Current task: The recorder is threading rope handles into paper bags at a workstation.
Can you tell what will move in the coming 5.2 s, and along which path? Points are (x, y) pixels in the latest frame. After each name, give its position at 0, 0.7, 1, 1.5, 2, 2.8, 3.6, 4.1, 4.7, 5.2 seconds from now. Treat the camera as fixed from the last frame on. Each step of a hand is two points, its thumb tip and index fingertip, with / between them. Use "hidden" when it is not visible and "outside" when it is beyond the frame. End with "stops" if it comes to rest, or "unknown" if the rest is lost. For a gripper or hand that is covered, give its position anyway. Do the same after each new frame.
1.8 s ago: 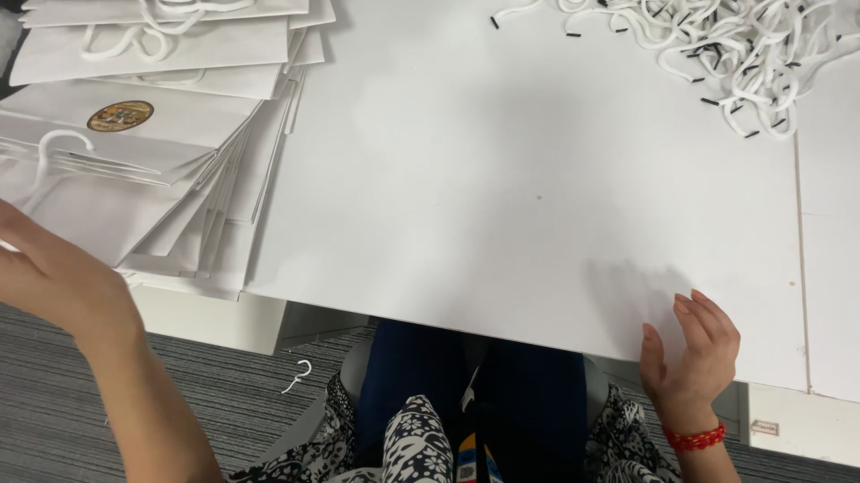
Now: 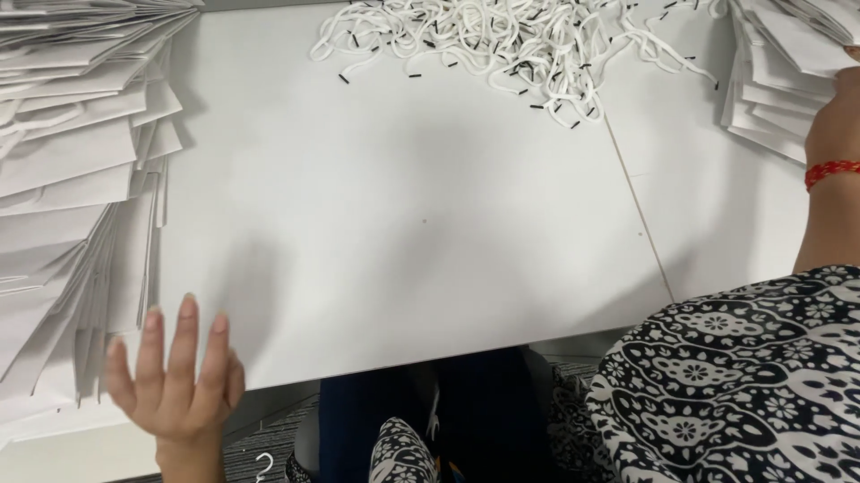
white paper bag with round logo: (813, 47) (836, 90) (489, 252) (419, 267) (391, 260) (400, 189) (394, 193) stops
flat white paper bag: hidden hidden (446, 175) (401, 187) (446, 201) (399, 299) stops
white rope handle with black tips: hidden hidden hidden hidden hidden hidden (566, 104) (500, 138) (482, 162) (480, 159)
left hand: (211, 347)/(213, 317) (355, 300)/(358, 255) (384, 288)/(390, 259) (316, 276)/(310, 233) (360, 236)/(310, 208) (476, 211)/(478, 160) (475, 203)/(478, 170) (458, 186)/(454, 147) (423, 155)/(431, 158) (430, 192)/(437, 176)
right hand: (846, 81)/(838, 68) (750, 114)/(738, 96) (451, 328)/(429, 308) (483, 216)/(486, 186) (475, 262)/(491, 270) (385, 279)/(384, 278) (552, 129)/(543, 116) (461, 175)/(449, 171) (460, 188)/(458, 176) (445, 185)/(433, 166)

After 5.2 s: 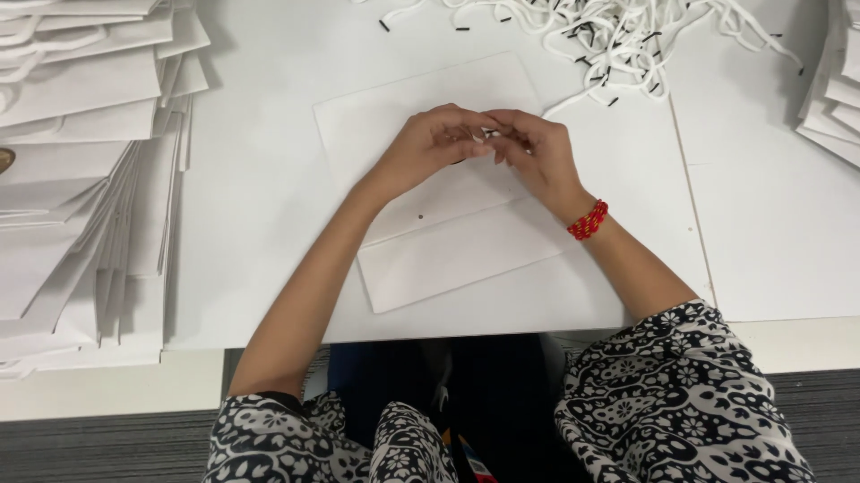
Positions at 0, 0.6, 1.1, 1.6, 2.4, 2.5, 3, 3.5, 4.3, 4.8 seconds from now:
white paper bag with round logo: (437, 145) (437, 145) (460, 128) (480, 129) stops
white rope handle with black tips: (540, 117) (514, 154) (526, 148) (532, 156) stops
left hand: (483, 146)/(491, 130) (425, 226)/(435, 148) (423, 195)/(432, 185) (435, 193)/(436, 185) (439, 179)/(441, 179) (439, 181)/(438, 182) (438, 191)/(436, 186) stops
right hand: (496, 142)/(486, 121) (453, 179)/(427, 172) (466, 168)/(460, 162) (461, 178)/(455, 175) (469, 172)/(455, 169) (468, 174)/(455, 172) (463, 180)/(457, 180) (467, 182)/(457, 179) (455, 174)/(465, 158) (454, 177)/(461, 153)

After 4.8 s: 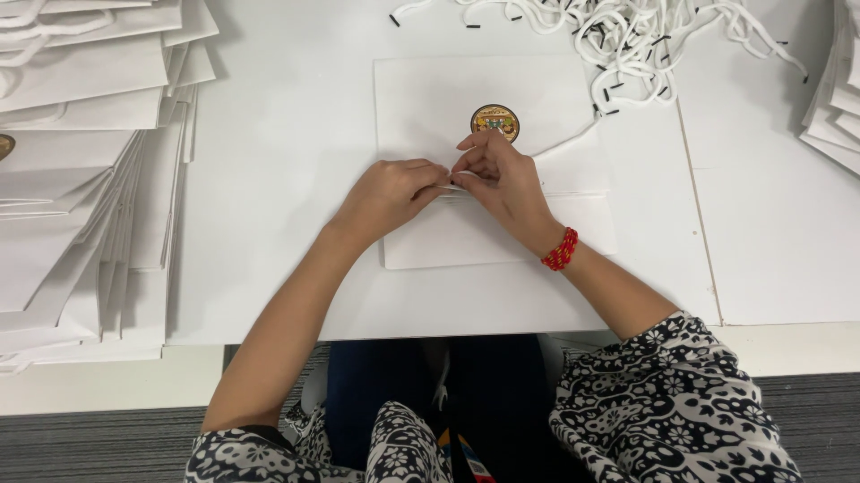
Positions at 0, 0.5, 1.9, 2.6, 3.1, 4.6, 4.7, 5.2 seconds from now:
white paper bag with round logo: (490, 127) (487, 125) (478, 125) (474, 116) (477, 113) (481, 109) stops
white rope handle with black tips: (542, 154) (532, 153) (522, 143) (498, 122) (507, 124) (517, 142) (514, 142) (530, 114)
left hand: (443, 187)/(441, 182) (437, 174)/(438, 166) (424, 164)/(430, 168) (400, 160)/(417, 160) (425, 166)/(424, 151) (483, 169)/(462, 137) stops
right hand: (459, 175)/(466, 150) (461, 179)/(453, 151) (453, 178)/(447, 175) (548, 103)/(549, 101) (577, 86)/(556, 99) (557, 131)/(545, 115) (550, 137)/(537, 124) (599, 92)/(594, 77)

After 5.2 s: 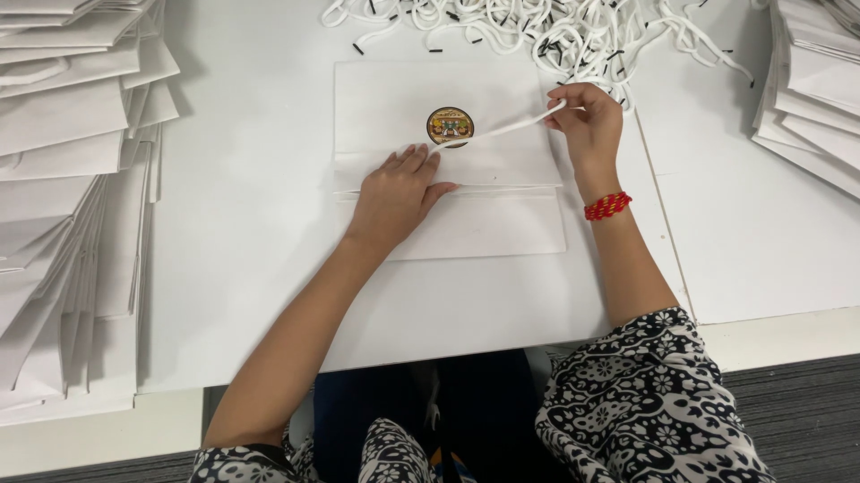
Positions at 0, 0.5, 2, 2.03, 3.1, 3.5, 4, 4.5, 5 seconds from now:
white paper bag with round logo: (446, 127) (447, 128) (446, 129) (445, 129) (421, 122) stops
white rope handle with black tips: (494, 131) (492, 143) (468, 150) (468, 150) (446, 134) (443, 134) (439, 135) (450, 136) (458, 127)
left hand: (454, 186)/(432, 156) (455, 186)/(433, 156) (453, 179)/(432, 157) (452, 178)/(432, 158) (432, 156)/(408, 158) (430, 156)/(409, 155) (435, 160)/(408, 160) (438, 174)/(417, 149) (441, 185)/(424, 132)
right hand: (556, 108)/(550, 95) (556, 98)/(550, 86) (505, 163)/(504, 160) (505, 162)/(505, 160) (481, 159)/(477, 158) (489, 156)/(485, 158) (491, 162)/(490, 167) (485, 149)/(486, 121) (474, 153)/(488, 146)

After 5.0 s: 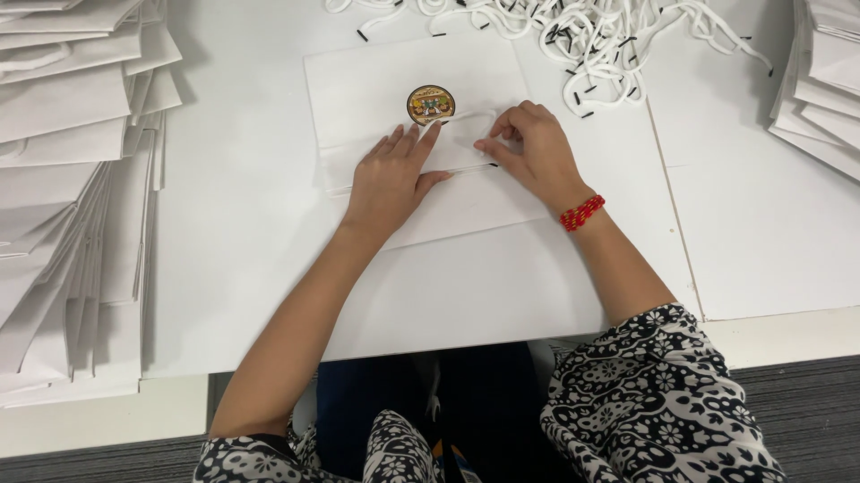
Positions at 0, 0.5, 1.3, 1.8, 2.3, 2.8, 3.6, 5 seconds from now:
white paper bag with round logo: (427, 110) (427, 110) (430, 110) (430, 109) (439, 111) stops
white rope handle with black tips: (464, 115) (466, 112) (443, 110) stops
white rope handle with black tips: hidden hidden (605, 73) (553, 90) (475, 166) (452, 285) (445, 234) (447, 236)
left hand: (448, 176)/(432, 122) (451, 174)/(433, 123) (373, 213)/(369, 113) (369, 151)/(370, 140) (379, 131)/(379, 141) (385, 136)/(387, 141) (409, 188)/(408, 163) (403, 165)/(417, 154)
right hand: (482, 144)/(497, 137) (490, 134)/(496, 133) (596, 79)/(597, 76) (534, 111)/(527, 100) (424, 225)/(419, 228) (423, 252)/(435, 280) (433, 192)/(442, 211) (438, 187)/(443, 203)

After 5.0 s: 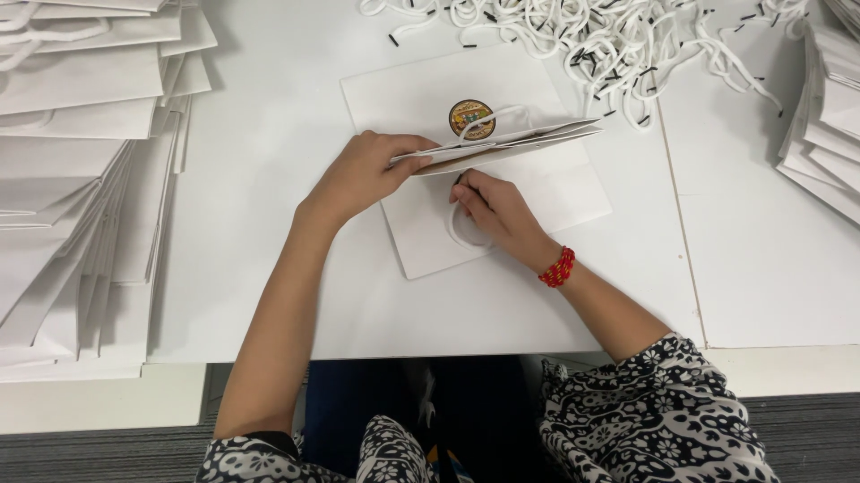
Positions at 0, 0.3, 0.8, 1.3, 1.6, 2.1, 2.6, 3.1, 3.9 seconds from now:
white paper bag with round logo: (468, 118) (468, 117) (469, 118) (469, 118) (469, 118) (471, 119) (473, 118) (475, 118) (446, 98)
white rope handle with black tips: (460, 237) (462, 234) (463, 229) (461, 222) (479, 185) (472, 191) (471, 195) (471, 201) (449, 185)
left hand: (424, 164)/(437, 154) (429, 154)/(434, 151) (432, 162)/(438, 157) (432, 165)/(438, 158) (436, 167)/(440, 163) (435, 172)/(441, 165) (434, 188)/(444, 164) (435, 190)/(441, 162) (403, 142)/(408, 131)
right hand: (456, 188)/(458, 205) (455, 182)/(462, 199) (459, 181)/(457, 192) (454, 180)/(455, 180) (454, 178)/(470, 170) (459, 185)/(459, 173) stops

